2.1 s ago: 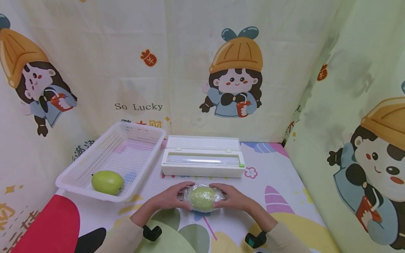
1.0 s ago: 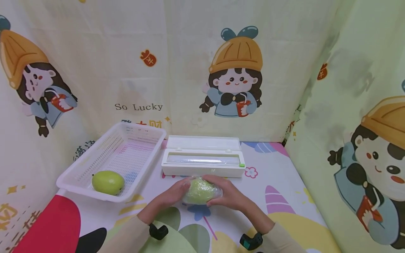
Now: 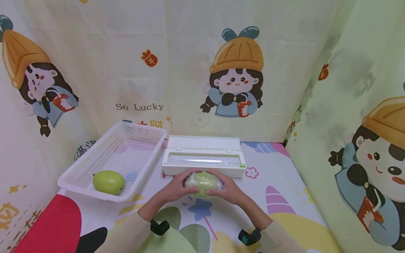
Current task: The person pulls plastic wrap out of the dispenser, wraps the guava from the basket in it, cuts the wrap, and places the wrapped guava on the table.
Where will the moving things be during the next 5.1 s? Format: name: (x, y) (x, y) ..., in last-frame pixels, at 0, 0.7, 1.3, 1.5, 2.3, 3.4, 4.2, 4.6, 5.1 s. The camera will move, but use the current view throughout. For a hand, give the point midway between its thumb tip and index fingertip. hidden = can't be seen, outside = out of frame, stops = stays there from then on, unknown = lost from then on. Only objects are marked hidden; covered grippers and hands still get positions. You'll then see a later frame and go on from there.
green guava: (202, 185) (203, 187) (207, 177) (205, 175) (204, 183) (204, 173) (205, 173) (215, 174) (219, 176)
left hand: (200, 182) (204, 177) (197, 169) (196, 165) (204, 174) (199, 161) (197, 165) (199, 171) (205, 176)
right hand: (205, 183) (200, 185) (217, 168) (214, 169) (206, 168) (213, 164) (208, 172) (218, 173) (222, 175)

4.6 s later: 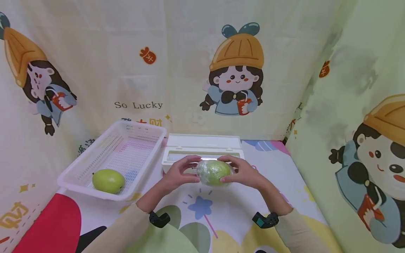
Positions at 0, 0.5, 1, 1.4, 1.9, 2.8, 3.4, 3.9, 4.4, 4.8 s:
green guava: (215, 173) (219, 175) (241, 164) (255, 163) (262, 158) (265, 165) (265, 169) stops
left hand: (199, 170) (204, 175) (186, 170) (162, 166) (140, 171) (126, 174) (117, 178) (114, 182) (113, 184) (114, 179)
right hand: (218, 172) (222, 174) (244, 162) (260, 157) (267, 154) (271, 160) (267, 156) (257, 155) (253, 157) (251, 157)

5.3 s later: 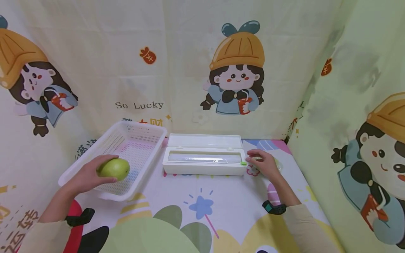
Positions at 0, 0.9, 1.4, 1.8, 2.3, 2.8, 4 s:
green guava: (115, 170) (151, 174) (181, 187) (194, 198) (200, 197) (199, 201) (198, 208)
left hand: (115, 170) (153, 175) (183, 188) (198, 199) (204, 195) (199, 183) (176, 157)
right hand: (248, 156) (240, 158) (232, 160) (230, 161) (230, 158) (234, 157) (238, 157)

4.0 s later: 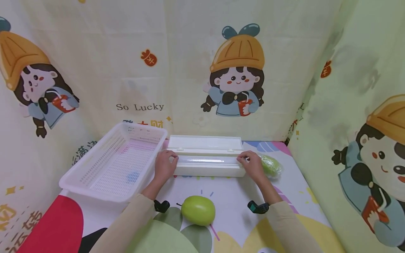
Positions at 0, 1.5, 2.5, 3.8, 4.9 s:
clear plastic wrap sheet: (208, 160) (208, 151) (209, 145) (210, 145) (203, 174)
left hand: (176, 158) (172, 142) (164, 128) (155, 129) (169, 183)
right hand: (239, 159) (247, 145) (261, 131) (270, 133) (236, 177)

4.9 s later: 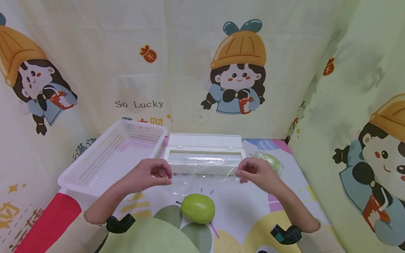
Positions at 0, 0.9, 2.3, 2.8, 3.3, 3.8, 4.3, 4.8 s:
green guava: (198, 209) (198, 209) (205, 187) (207, 180) (205, 180) (203, 179) stops
clear plastic wrap sheet: (204, 174) (199, 187) (205, 178) (206, 173) stops
left hand: (169, 182) (176, 202) (189, 186) (191, 173) (198, 176) stops
right hand: (237, 176) (217, 207) (209, 191) (211, 183) (209, 183) (211, 181) (233, 169) (215, 175)

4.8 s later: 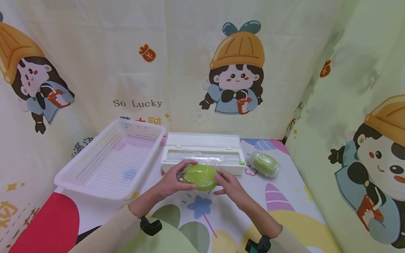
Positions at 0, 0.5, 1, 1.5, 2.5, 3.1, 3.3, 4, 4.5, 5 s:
green guava: (201, 177) (205, 178) (208, 172) (209, 174) (207, 180) (207, 176) (207, 176) (207, 176) (208, 173) (208, 170)
left hand: (196, 177) (198, 177) (185, 169) (193, 170) (195, 173) (197, 173) (199, 172) (200, 174) (196, 170) (198, 170)

